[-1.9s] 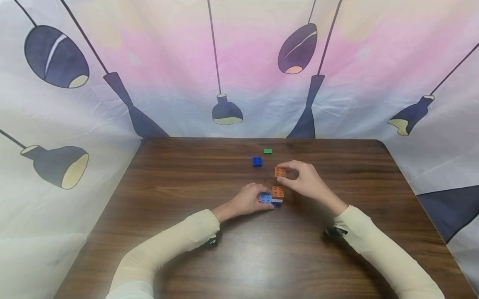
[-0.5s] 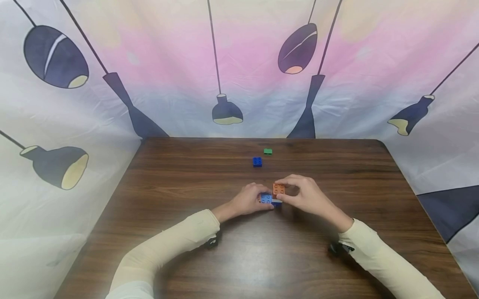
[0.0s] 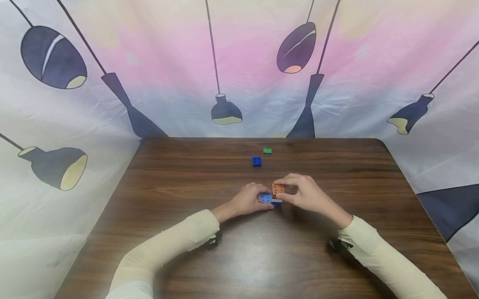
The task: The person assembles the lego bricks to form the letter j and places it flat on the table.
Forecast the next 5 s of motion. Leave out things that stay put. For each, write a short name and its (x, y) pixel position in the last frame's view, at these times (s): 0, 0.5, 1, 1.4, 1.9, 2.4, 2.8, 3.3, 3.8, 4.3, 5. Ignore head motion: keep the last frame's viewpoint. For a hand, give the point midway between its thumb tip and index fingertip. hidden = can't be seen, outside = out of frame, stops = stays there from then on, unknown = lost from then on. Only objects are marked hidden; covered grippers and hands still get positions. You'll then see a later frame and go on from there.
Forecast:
right hand: (270, 190) (270, 189) (270, 189) (270, 190) (270, 190) (270, 189) (270, 188) (275, 175) (271, 166) (263, 161) (255, 158)

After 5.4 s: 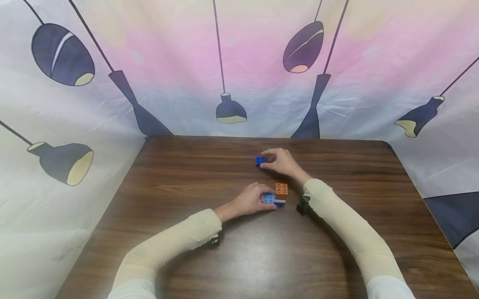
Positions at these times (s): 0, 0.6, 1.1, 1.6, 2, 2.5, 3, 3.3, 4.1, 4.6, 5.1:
dark blue square lego brick: (260, 161) (261, 161) (262, 161) (266, 158) (271, 156) (275, 157) (279, 165) (280, 169) (281, 179) (282, 184) (283, 185)
right hand: (255, 160) (254, 160) (254, 161) (259, 157) (263, 155) (267, 157) (272, 164) (272, 169) (274, 179) (275, 184) (275, 186)

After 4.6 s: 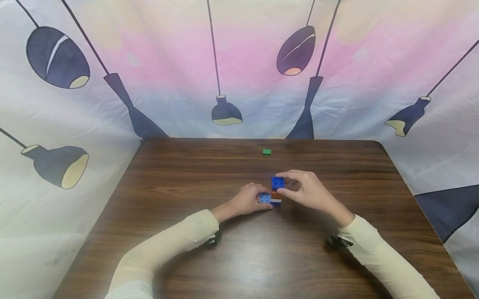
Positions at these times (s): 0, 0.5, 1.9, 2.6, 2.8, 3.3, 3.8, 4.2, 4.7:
left hand: (266, 201) (266, 201) (267, 201) (266, 201) (266, 201) (266, 201) (255, 199) (250, 199) (250, 198)

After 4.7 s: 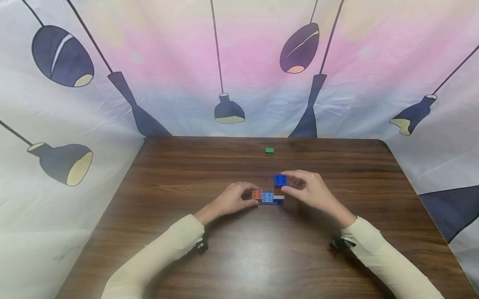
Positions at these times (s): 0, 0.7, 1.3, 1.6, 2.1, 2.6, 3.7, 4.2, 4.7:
orange square lego brick: (278, 189) (278, 179) (278, 174) (277, 172) stops
dark blue square lego brick: (281, 181) (279, 169) (278, 165) stops
multicolored lego assembly with light blue base: (271, 196) (272, 191) (272, 188) stops
left hand: (252, 196) (252, 192) (252, 189) (253, 188) stops
right hand: (276, 182) (275, 169) (274, 165) (274, 165) (274, 165) (273, 165) (273, 154) (267, 149) (267, 152)

